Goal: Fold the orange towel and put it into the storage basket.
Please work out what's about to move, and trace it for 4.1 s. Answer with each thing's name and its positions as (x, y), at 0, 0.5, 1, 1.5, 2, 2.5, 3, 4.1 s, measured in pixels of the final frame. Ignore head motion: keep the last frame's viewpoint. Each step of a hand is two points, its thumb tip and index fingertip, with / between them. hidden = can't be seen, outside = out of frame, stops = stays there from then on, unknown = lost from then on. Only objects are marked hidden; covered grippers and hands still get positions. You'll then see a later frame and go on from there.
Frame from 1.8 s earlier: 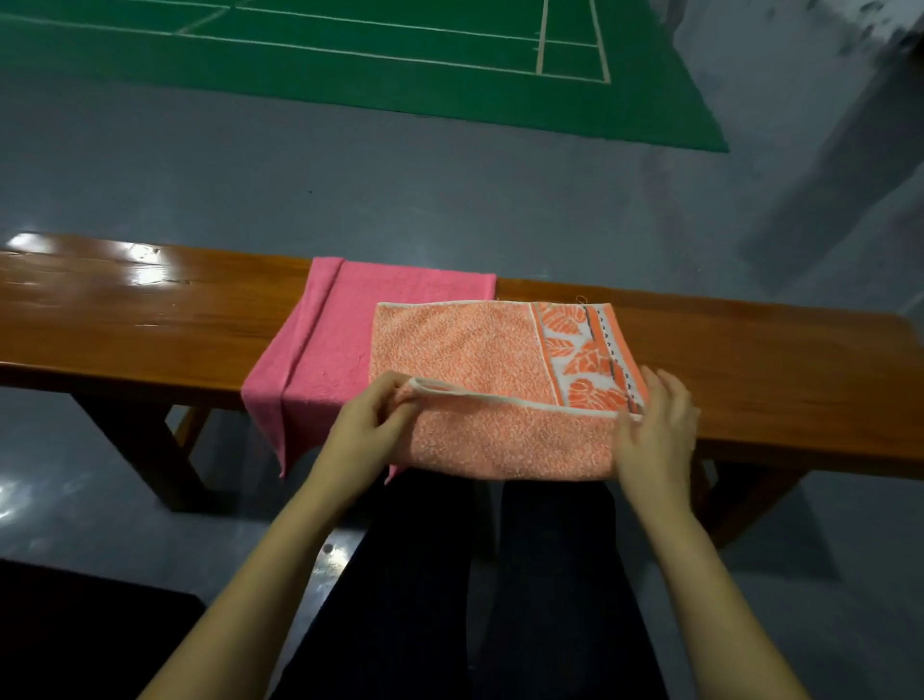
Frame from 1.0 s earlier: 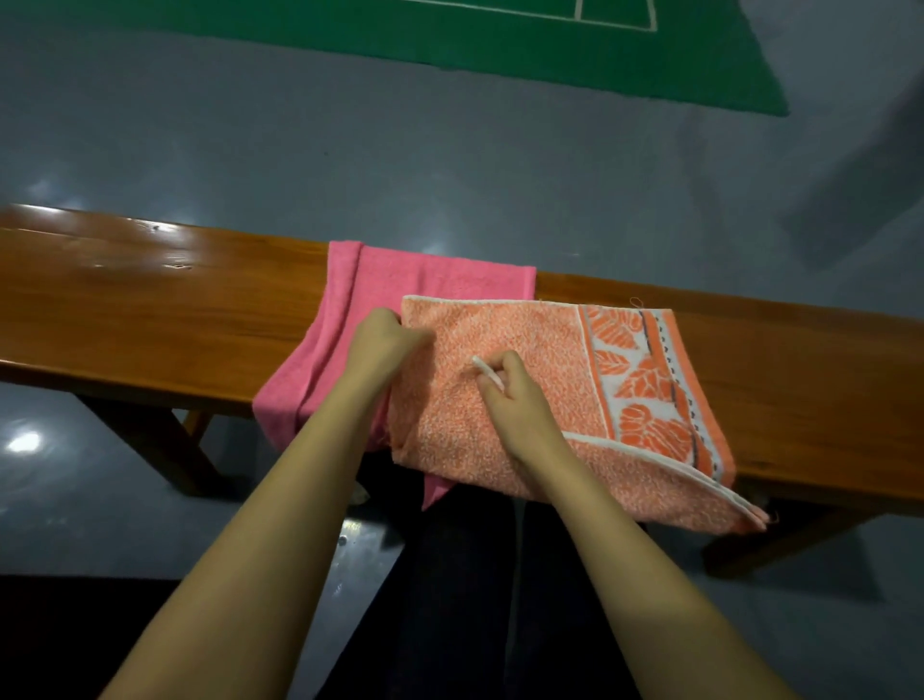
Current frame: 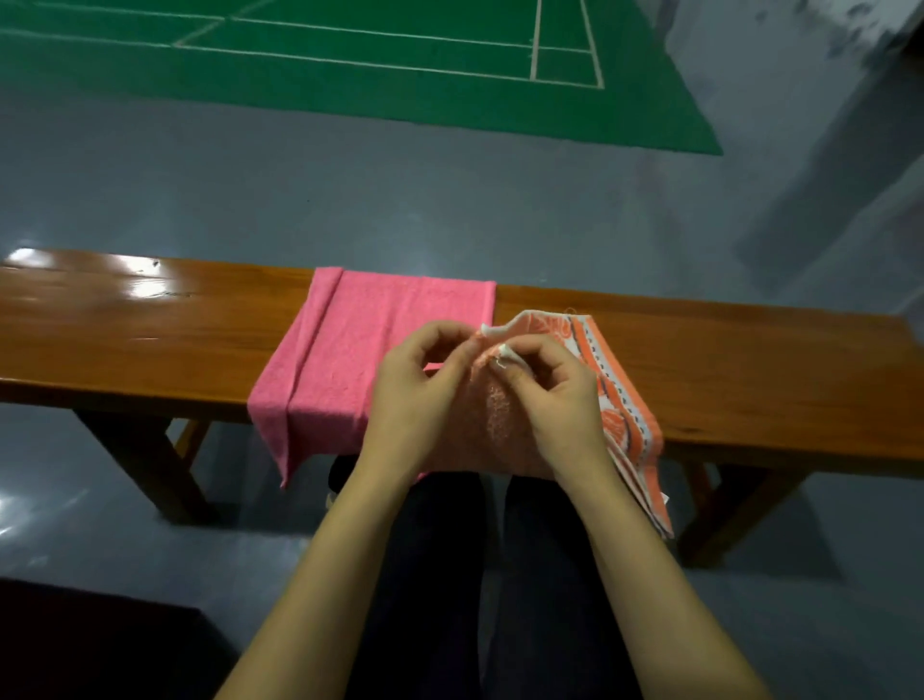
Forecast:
orange patterned towel: (513, 411) (522, 423) (531, 421) (532, 416) (585, 356) (594, 458) (561, 107) (488, 363)
left hand: (479, 342)/(484, 341) (493, 369)/(508, 361) (414, 434)/(443, 418) (452, 445)/(416, 445) (490, 285)/(495, 279) (505, 146)/(511, 194) (449, 22)/(461, 24) (432, 368)/(436, 360)
right hand: (492, 359)/(498, 352) (502, 372)/(495, 356) (551, 344)/(550, 338) (575, 333)/(573, 325) (721, 230)/(716, 248) (835, 115)/(837, 143) (757, 28)/(749, 42) (536, 343)/(539, 333)

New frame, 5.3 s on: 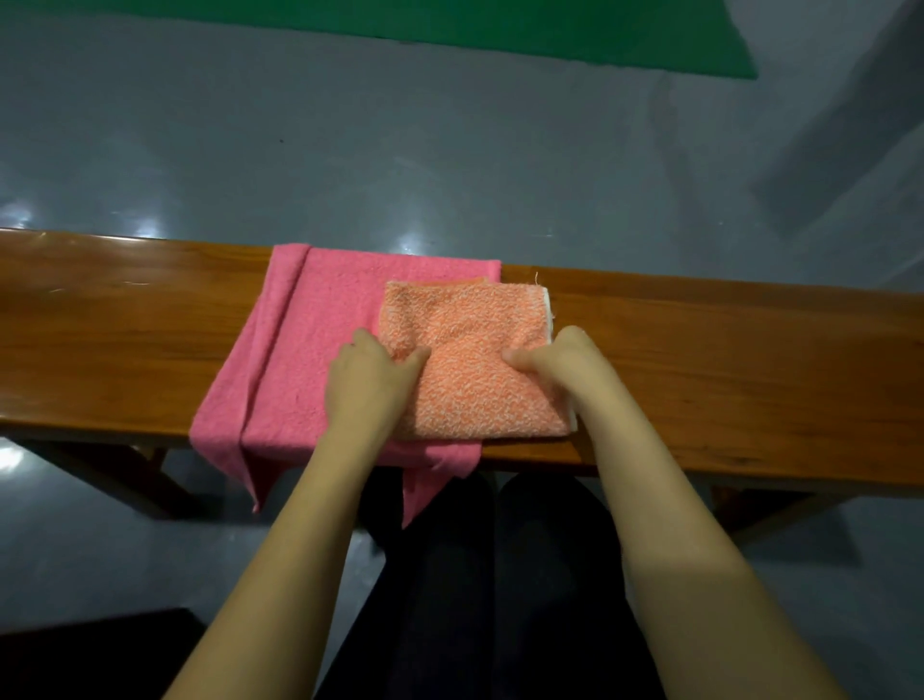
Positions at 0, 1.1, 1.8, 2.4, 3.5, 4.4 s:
orange patterned towel: (472, 361) (710, 432) hidden hidden outside outside
left hand: (424, 344)/(372, 349) (614, 344)/(606, 332) outside outside outside outside
right hand: (500, 350)/(536, 354) (761, 380)/(758, 358) outside unknown

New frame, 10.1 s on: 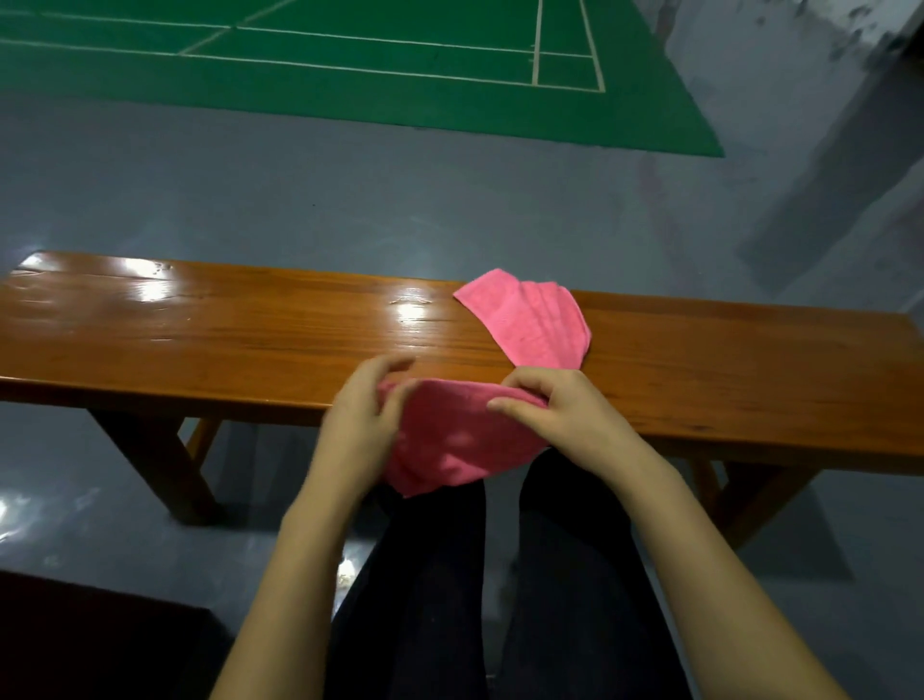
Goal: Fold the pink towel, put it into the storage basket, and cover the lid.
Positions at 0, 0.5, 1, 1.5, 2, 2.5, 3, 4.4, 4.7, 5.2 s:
pink towel: (484, 404) (499, 411) (508, 415) (511, 417) (513, 450) (514, 453) (510, 442) (531, 475) (513, 449) (543, 452)
left hand: (412, 379)/(419, 362) (424, 391)/(416, 400) (466, 400)/(444, 416) (463, 381)/(447, 391) (504, 401)/(503, 414) (518, 397)/(502, 399) (474, 390)/(457, 394) (542, 453)/(550, 380) (485, 404)/(463, 405) (529, 408)/(548, 384)
right hand: (484, 401)/(496, 409) (513, 402)/(516, 404) (511, 403)/(517, 407) (531, 388)/(538, 390) (511, 427)/(522, 421) (513, 418)/(551, 412) (535, 448)/(575, 444) (516, 421)/(526, 422) (560, 412)/(565, 415) (546, 397)/(538, 366)

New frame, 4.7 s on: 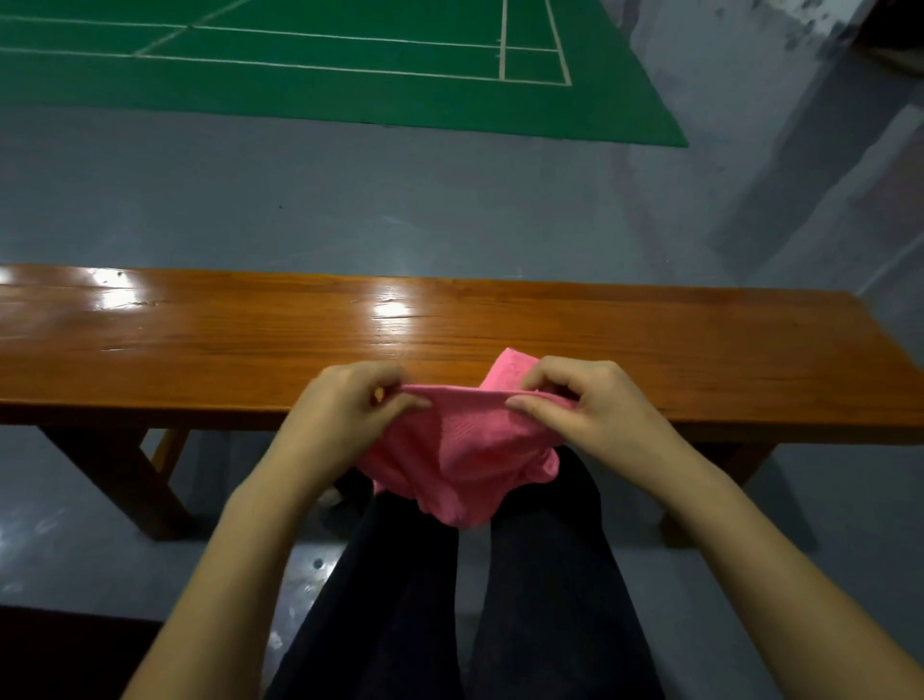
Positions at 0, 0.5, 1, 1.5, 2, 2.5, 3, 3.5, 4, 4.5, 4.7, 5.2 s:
pink towel: (465, 440) (492, 441) (503, 440) (516, 441) (517, 447) (494, 451) (468, 453) (466, 454) (461, 459) (460, 451) (452, 434) (449, 297)
left hand: (435, 397)/(414, 399) (475, 398)/(492, 373) (502, 387)/(504, 377) (523, 376)/(518, 375) (528, 393)/(513, 380) (433, 472)/(415, 473) (396, 431)/(344, 427) (346, 398)/(321, 404) (338, 417)/(323, 411) (309, 392)/(305, 383) (312, 358)/(305, 359) (170, 91)/(165, 104)
right hand: (505, 400)/(512, 404) (490, 386)/(481, 356) (514, 376)/(519, 347) (532, 382)/(532, 348) (519, 391)/(512, 388) (598, 373)/(582, 376) (650, 377)/(632, 375) (659, 386)/(646, 383) (663, 393)/(649, 387) (648, 379)/(640, 375) (651, 357)/(639, 353) (758, 85)/(746, 91)

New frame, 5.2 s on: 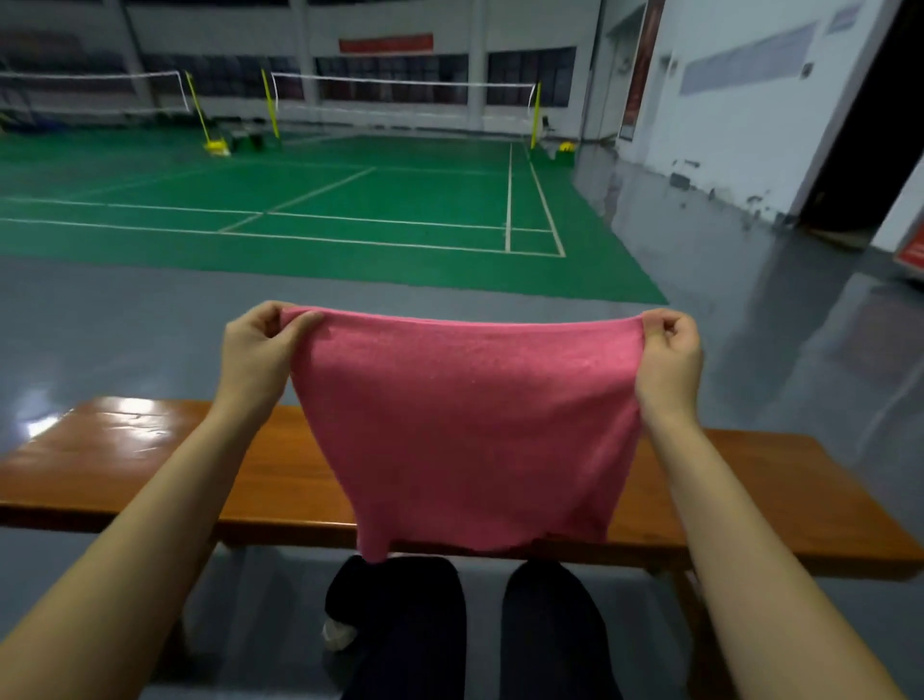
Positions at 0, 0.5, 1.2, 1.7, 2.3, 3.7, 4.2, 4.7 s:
pink towel: (469, 430) (441, 459) (452, 464) (452, 486) (452, 486) (443, 490) (461, 488) (461, 483)
left hand: (317, 310)/(316, 319) (303, 302)/(304, 311) (327, 453)/(328, 457) (364, 483)/(365, 481) (352, 431)/(348, 427) (410, 426)/(412, 433) (379, 508)/(375, 500) (392, 464)/(365, 462)
right hand: (653, 309)/(647, 311) (626, 310)/(615, 312) (597, 444)/(589, 443) (481, 477)/(486, 451) (381, 465)/(385, 464) (417, 442)/(425, 424) (442, 430)/(441, 423) (479, 414)/(480, 412)

